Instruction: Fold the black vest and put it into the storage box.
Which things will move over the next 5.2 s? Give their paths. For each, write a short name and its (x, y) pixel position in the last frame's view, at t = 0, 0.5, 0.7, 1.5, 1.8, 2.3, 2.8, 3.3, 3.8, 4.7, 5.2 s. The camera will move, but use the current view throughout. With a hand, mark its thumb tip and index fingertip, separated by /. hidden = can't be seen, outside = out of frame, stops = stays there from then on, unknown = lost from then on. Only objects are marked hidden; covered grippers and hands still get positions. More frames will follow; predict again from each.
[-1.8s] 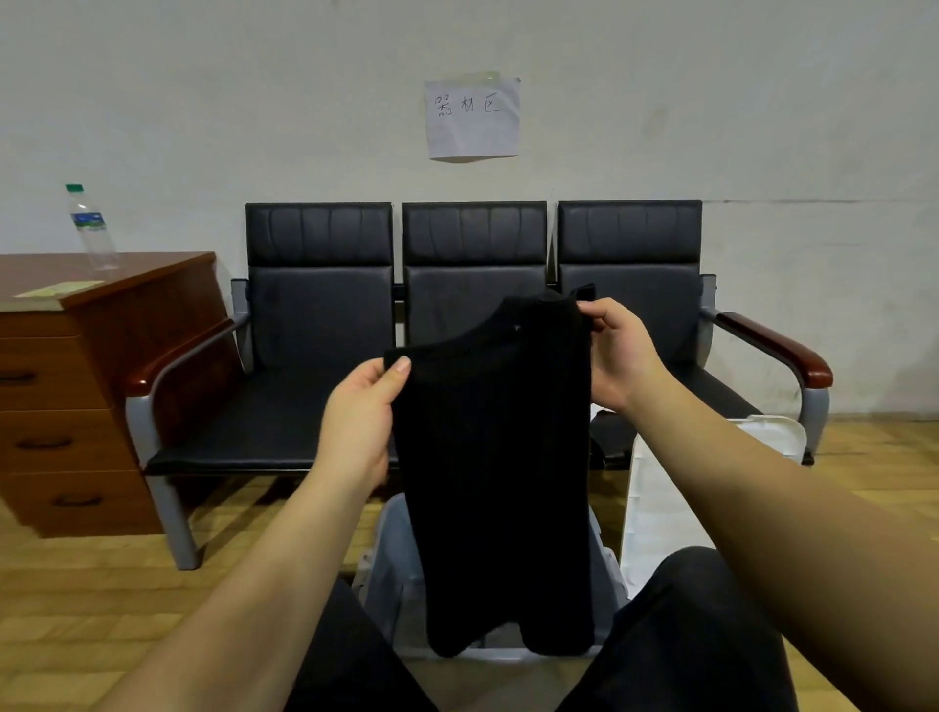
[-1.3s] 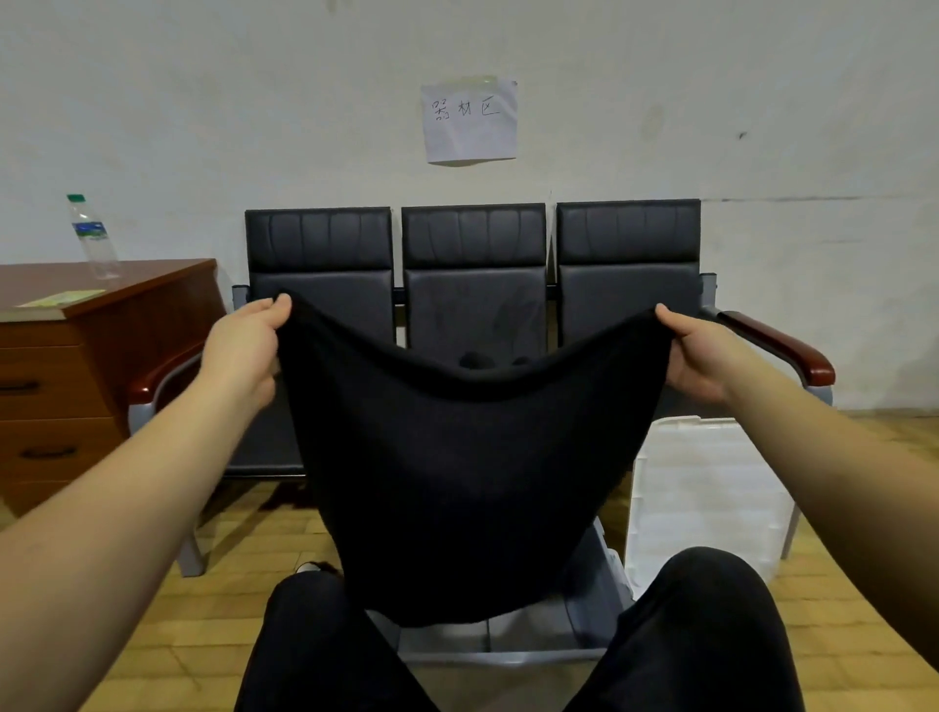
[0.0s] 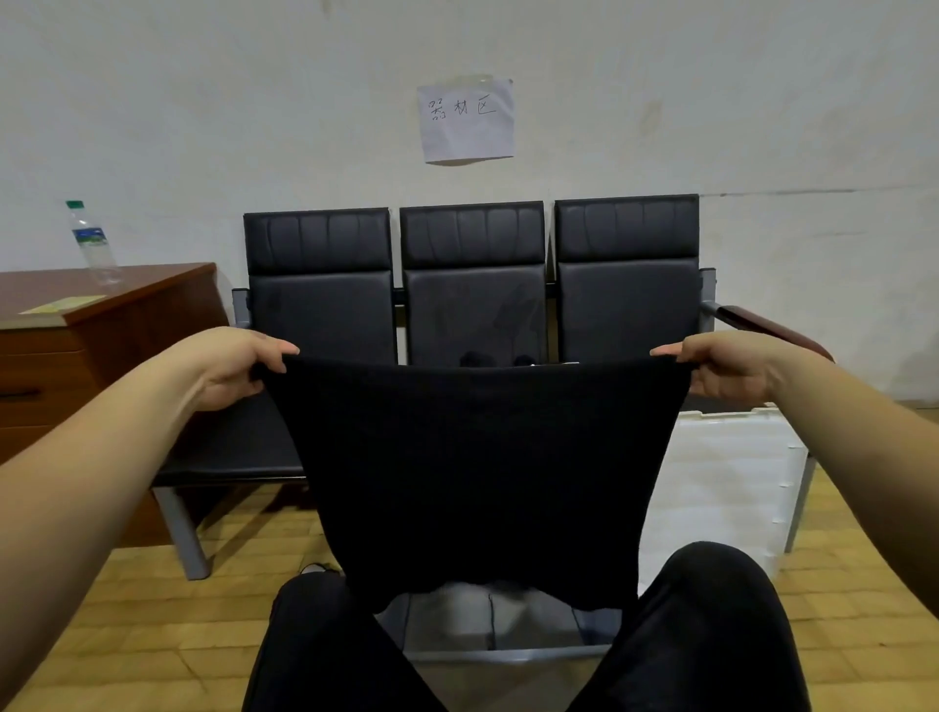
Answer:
black vest: (477, 477) (472, 444) (476, 428) (484, 481) (498, 518) (479, 460) (497, 473) (534, 424) (489, 448) (497, 387) (492, 377)
left hand: (276, 374)/(300, 356) (292, 339)/(291, 340) (284, 322)/(277, 329) (281, 254)/(314, 254) (445, 232)/(458, 243) (502, 243)/(527, 229) (512, 275)/(494, 287) (437, 427)/(440, 424) (402, 345)/(414, 342) (430, 331)/(432, 332) (442, 325)/(447, 326)
right hand: (679, 364)/(652, 356) (665, 332)/(662, 347) (669, 313)/(655, 315) (698, 233)/(684, 250) (531, 226)/(541, 238) (501, 264)/(505, 251) (495, 285)/(517, 274) (556, 258)/(573, 262) (589, 369)/(578, 368) (555, 322)/(555, 324) (545, 318)/(545, 316)

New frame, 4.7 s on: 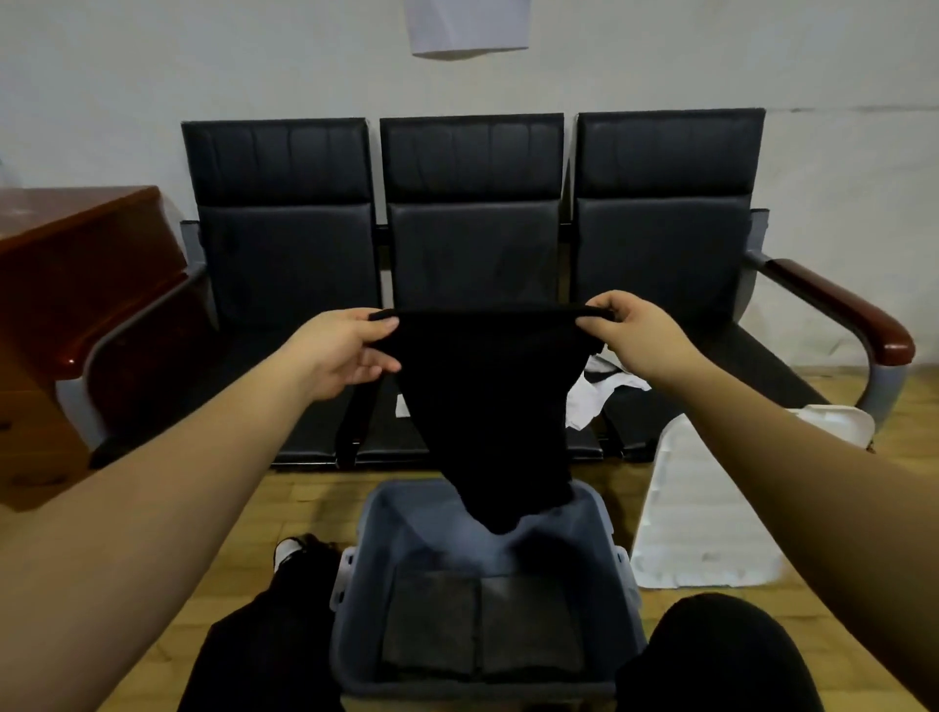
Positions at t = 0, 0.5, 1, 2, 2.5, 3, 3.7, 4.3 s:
black vest: (491, 408) (485, 374) (479, 349) (478, 410) (478, 413) (479, 412) (469, 521) (444, 578)
left hand: (399, 324)/(402, 323) (420, 304)/(427, 303) (434, 273)/(435, 271) (424, 442)/(438, 431) (443, 426)/(428, 428) (441, 422)/(441, 426) (418, 523)/(411, 513) (393, 580)/(391, 582)
right hand: (579, 318)/(579, 319) (563, 296)/(562, 294) (542, 277)/(542, 276) (533, 463)/(523, 455) (524, 428)/(540, 432) (519, 444)/(519, 443) (530, 532)/(525, 528) (498, 575)/(485, 581)

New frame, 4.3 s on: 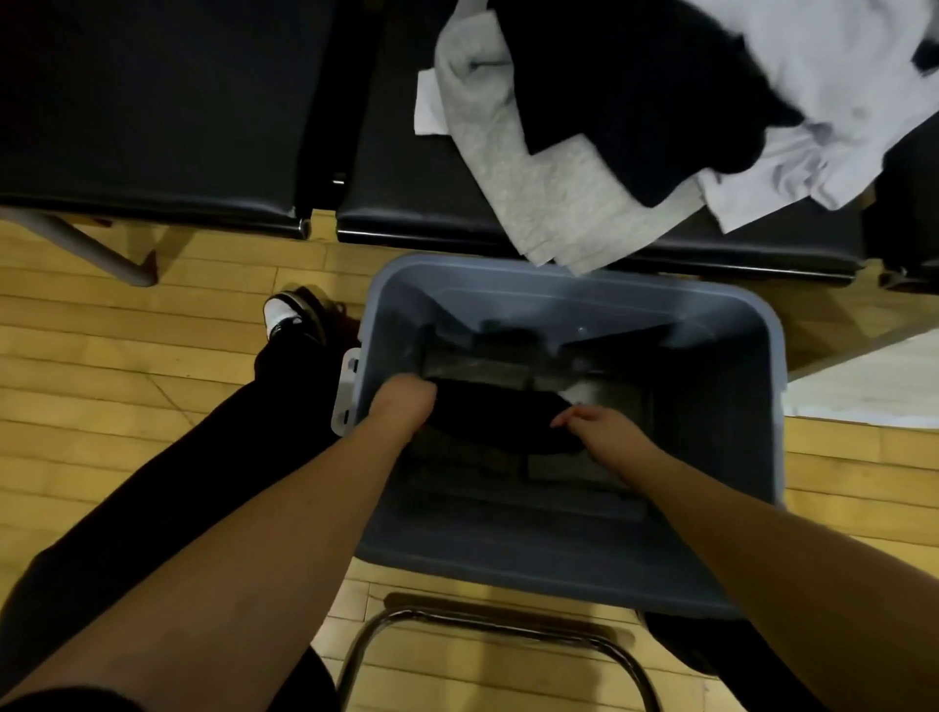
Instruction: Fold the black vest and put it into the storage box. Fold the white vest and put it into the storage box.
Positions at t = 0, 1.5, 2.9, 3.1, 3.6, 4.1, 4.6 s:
black vest: (491, 415) (484, 414) (491, 386) stops
white vest: (829, 66) (829, 66) outside outside hidden hidden hidden
left hand: (419, 400)/(416, 394) (483, 399)/(488, 406) (802, 7)/(770, 43) outside unknown
right hand: (572, 419)/(552, 428) (558, 452)/(558, 463) (860, 80)/(831, 94) outside unknown

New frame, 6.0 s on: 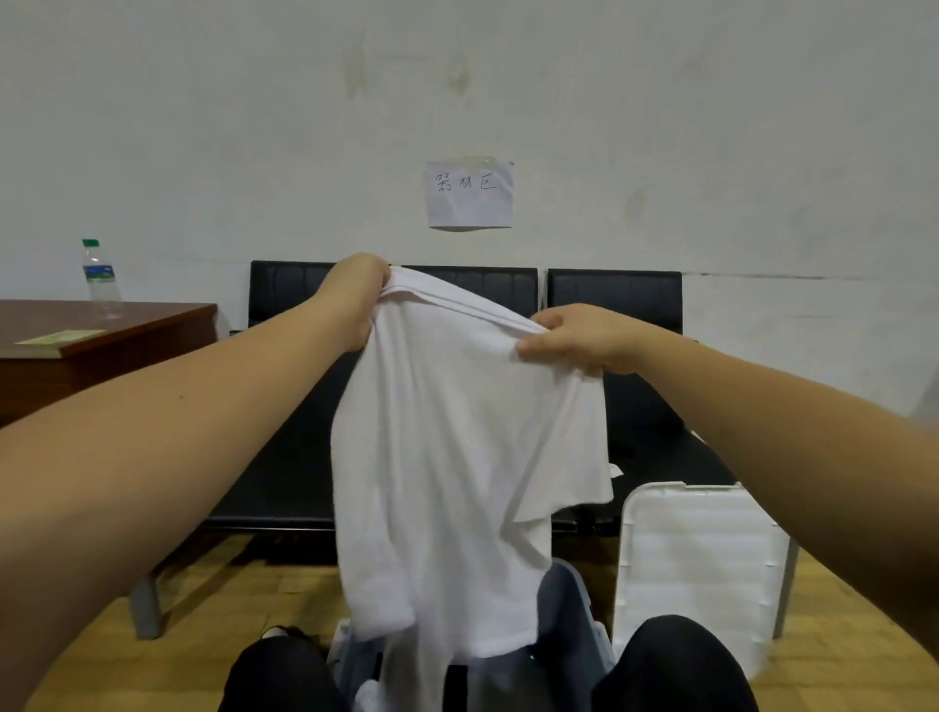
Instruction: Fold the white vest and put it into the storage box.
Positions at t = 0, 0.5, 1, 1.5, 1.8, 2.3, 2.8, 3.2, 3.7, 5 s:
white vest: (455, 462) (426, 463) (454, 493) (459, 543) (455, 545) (448, 545) (437, 549) (427, 561) (468, 577) (436, 540)
right hand: (514, 348)/(523, 356) (560, 466)/(555, 464) (546, 373)/(526, 371) (482, 331)/(462, 329) (480, 361)/(479, 356) (485, 518)/(475, 486) (493, 585)/(490, 578) (498, 553)/(493, 553) (467, 442)/(461, 440) (480, 599)/(477, 591)

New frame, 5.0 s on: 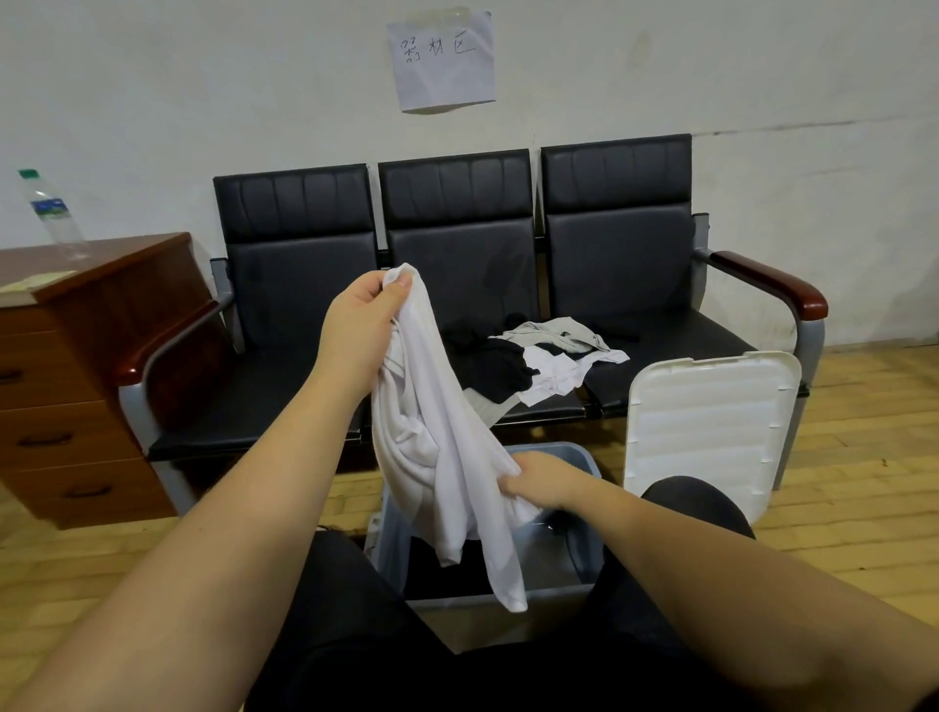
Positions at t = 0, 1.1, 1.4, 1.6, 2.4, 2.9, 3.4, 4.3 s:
white vest: (443, 433) (475, 461) (497, 442) (485, 432) (480, 426) (465, 415) (484, 417) (465, 430)
left hand: (403, 274)/(416, 284) (424, 362)/(436, 381) (479, 397)/(477, 421) (485, 414)/(489, 421) (374, 268)/(387, 273) (373, 243)/(380, 237) (372, 234)/(377, 224) (369, 246)/(372, 231)
right hand: (494, 482)/(491, 475) (492, 303)/(484, 304) (488, 266)/(477, 264) (500, 257)/(492, 255) (580, 283)/(566, 285) (571, 230)/(565, 244) (563, 238)/(562, 227) (538, 263)/(545, 270)

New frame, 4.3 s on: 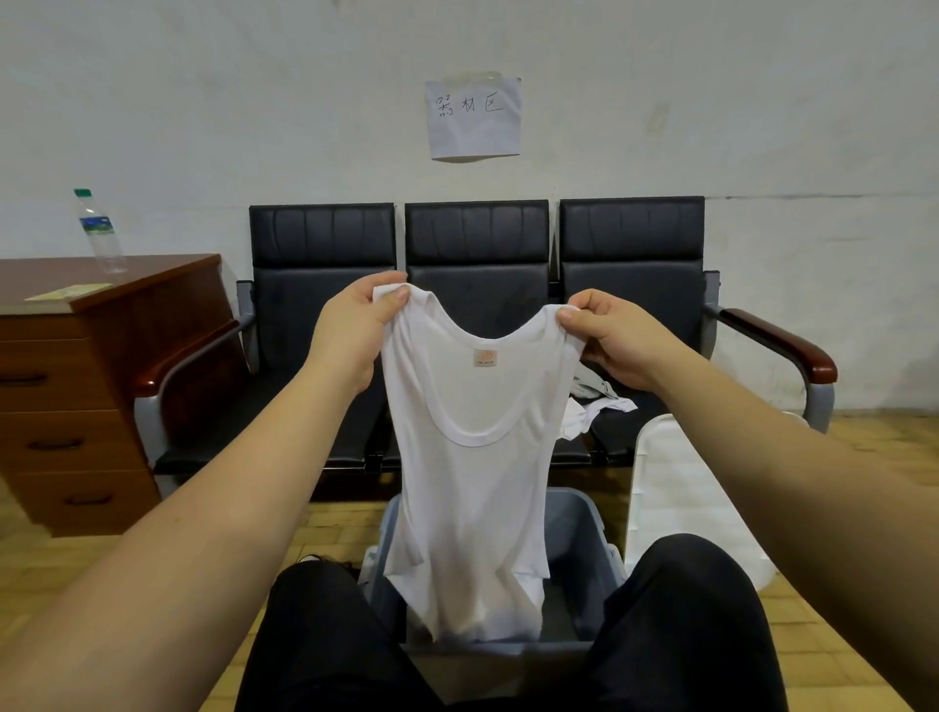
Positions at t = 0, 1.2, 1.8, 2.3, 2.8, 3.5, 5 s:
white vest: (475, 470) (467, 472) (463, 488) (469, 508) (491, 484) (508, 527) (465, 483)
left hand: (399, 288)/(402, 274) (461, 296)/(472, 292) (402, 279)/(409, 271) (421, 301)/(424, 299) (500, 293)/(509, 296) (486, 542)/(478, 478) (353, 338)/(347, 345)
right hand: (555, 314)/(562, 321) (478, 440)/(481, 427) (552, 482)/(546, 488) (535, 464)/(513, 449) (490, 496)/(471, 495) (530, 405)/(507, 400) (624, 387)/(615, 393)

